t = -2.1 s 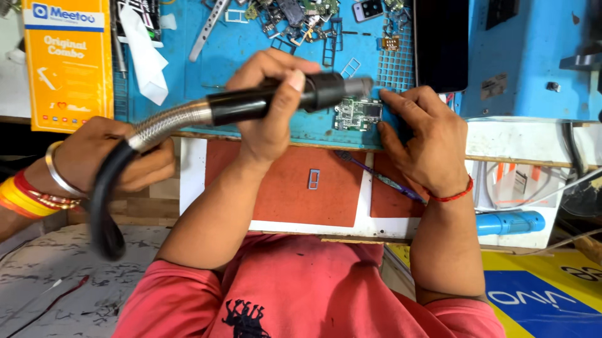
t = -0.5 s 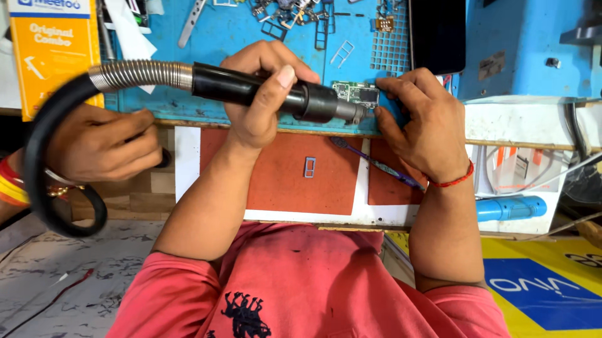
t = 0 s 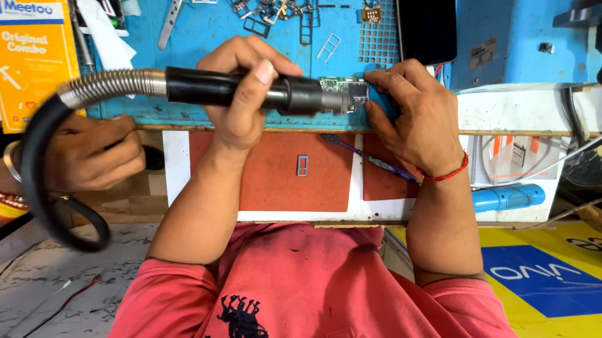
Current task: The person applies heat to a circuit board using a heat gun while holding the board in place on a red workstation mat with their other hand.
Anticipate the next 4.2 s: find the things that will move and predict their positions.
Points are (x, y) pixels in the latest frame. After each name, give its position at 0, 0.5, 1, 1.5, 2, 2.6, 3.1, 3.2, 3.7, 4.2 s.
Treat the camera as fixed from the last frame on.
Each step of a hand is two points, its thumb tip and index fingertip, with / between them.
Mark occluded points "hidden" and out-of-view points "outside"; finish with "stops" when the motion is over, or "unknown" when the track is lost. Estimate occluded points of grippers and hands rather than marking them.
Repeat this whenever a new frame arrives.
black hot air gun with hose: (229, 90) (223, 89) (224, 87) (240, 96) (236, 103) (243, 92) (239, 86) (241, 87) (240, 99) (236, 101)
left hand: (263, 65)/(264, 80) (256, 62)/(259, 75) (262, 63)/(263, 71) (275, 72)/(271, 78) (264, 76)/(265, 81) (276, 70)/(272, 76) (273, 65)/(271, 73) (275, 64)/(273, 73) (275, 73)/(269, 82) (271, 77)/(268, 85)

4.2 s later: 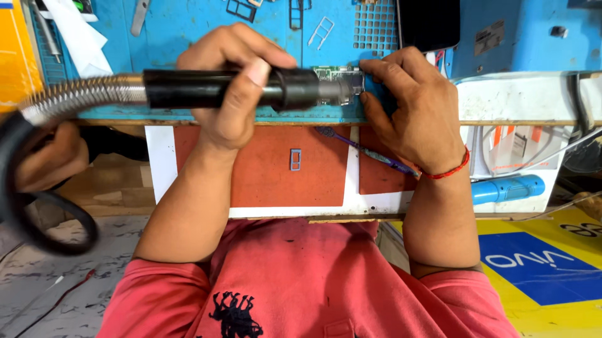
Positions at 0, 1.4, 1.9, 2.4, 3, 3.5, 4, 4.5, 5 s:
black hot air gun with hose: (216, 89) (211, 79) (222, 81) (219, 70) (216, 74) (216, 76) (226, 77) (225, 77) (224, 82)
left hand: (254, 62)/(252, 71) (247, 47)/(247, 55) (257, 57)/(257, 69) (258, 46)/(260, 55) (259, 50)/(255, 55) (259, 57)/(258, 63) (266, 54)/(260, 64) (262, 53)/(256, 62) (263, 57)/(259, 68)
right hand: (366, 93)/(368, 68) (365, 92)/(366, 62) (368, 93)/(367, 61) (369, 92)/(368, 61) (368, 90)/(366, 59) (367, 90)/(367, 58) (365, 89)/(366, 59) (367, 91)/(365, 58) (363, 90)/(362, 56)

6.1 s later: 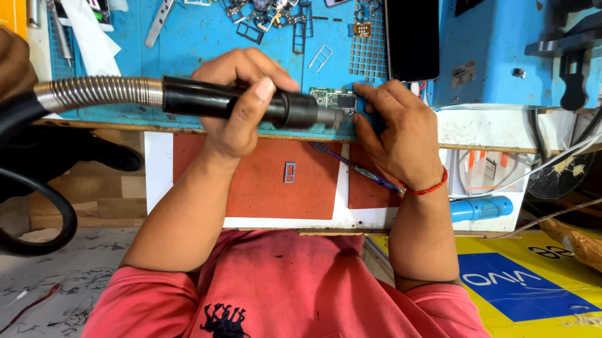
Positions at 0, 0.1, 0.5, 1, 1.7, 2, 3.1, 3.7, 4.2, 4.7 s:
black hot air gun with hose: (229, 102) (220, 90) (241, 105) (215, 86) (235, 99) (237, 100) (225, 100) (225, 89) (233, 103) (228, 97)
left hand: (264, 80)/(259, 92) (253, 67)/(252, 78) (277, 84)/(271, 93) (251, 61)/(251, 74) (270, 77)/(266, 88) (272, 79)/(267, 89) (262, 80)/(260, 88) (258, 66)/(258, 75) (269, 82)/(262, 89) (258, 71)/(258, 82)

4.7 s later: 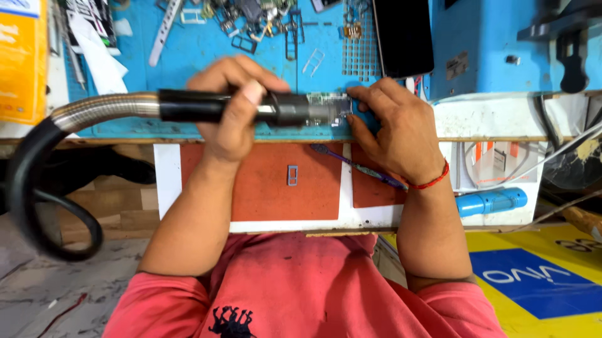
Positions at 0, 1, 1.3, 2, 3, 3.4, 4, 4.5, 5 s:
black hot air gun with hose: (222, 108) (217, 100) (220, 101) (222, 110) (256, 128) (267, 135) (221, 110) (209, 93) (233, 110)
small green circuit board: (329, 109) (329, 110) (329, 112) (331, 109) (342, 93) (342, 93) (342, 93) (335, 102) (336, 107)
left hand: (247, 82)/(250, 92) (242, 77)/(250, 87) (250, 78)/(253, 88) (251, 87)/(250, 99) (294, 103)/(286, 106) (312, 117)/(295, 110) (280, 90)/(278, 81) (267, 74)/(276, 73) (296, 98)/(298, 90)
right hand: (353, 116)/(351, 89) (353, 118)/(351, 91) (351, 119)/(351, 92) (355, 118)/(353, 92) (305, 131)/(330, 102) (316, 147)/(340, 100) (356, 108)/(371, 67) (357, 114)/(354, 80) (359, 117)/(353, 89)

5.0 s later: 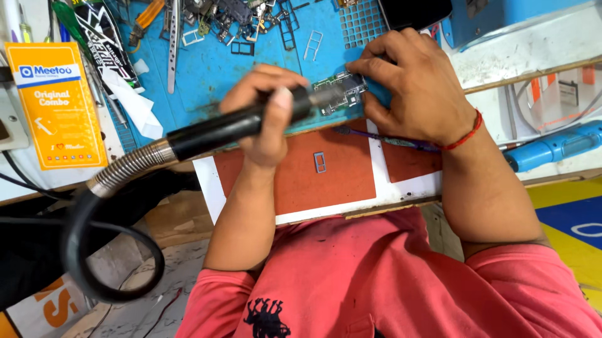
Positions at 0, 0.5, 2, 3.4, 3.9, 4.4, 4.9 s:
black hot air gun with hose: (230, 127) (237, 136) (245, 146) (240, 140) (239, 139) (244, 138) (247, 140)
left hand: (285, 101)/(289, 91) (286, 108)/(289, 99) (298, 113)/(295, 97) (292, 107)/(291, 94) (291, 104)/(291, 91) (292, 101)/(291, 88) (302, 105)/(298, 90)

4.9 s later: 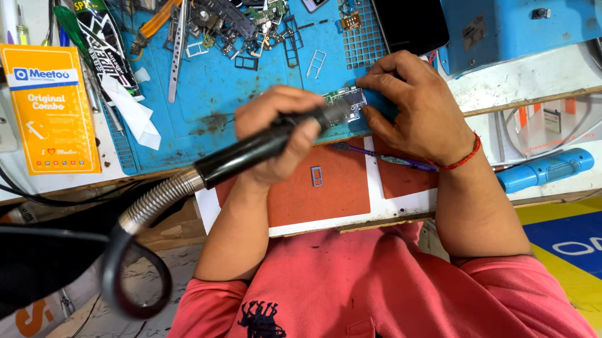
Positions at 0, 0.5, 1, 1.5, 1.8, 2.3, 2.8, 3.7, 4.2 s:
black hot air gun with hose: (252, 152) (237, 145) (234, 142) (237, 142) (236, 139) (242, 139) (242, 136) (237, 128) (234, 132)
small green circuit board: (343, 105) (340, 108) (339, 109) (340, 108) (340, 106) (345, 101) (340, 110) (337, 100) (335, 95)
left hand: (308, 120)/(304, 104) (295, 112)/(293, 100) (292, 110)/(293, 97) (293, 112)/(293, 99) (292, 110)/(295, 98) (299, 110)/(300, 98) (291, 108)/(295, 104) (290, 93)/(298, 88) (288, 104)/(291, 94)
right hand: (367, 112)/(362, 83) (365, 111)/(360, 83) (365, 111)/(358, 84) (364, 110)/(358, 84) (365, 109)/(361, 81) (372, 105)/(365, 75) (368, 115)/(360, 86) (370, 102)/(362, 74) (364, 99)/(355, 72)

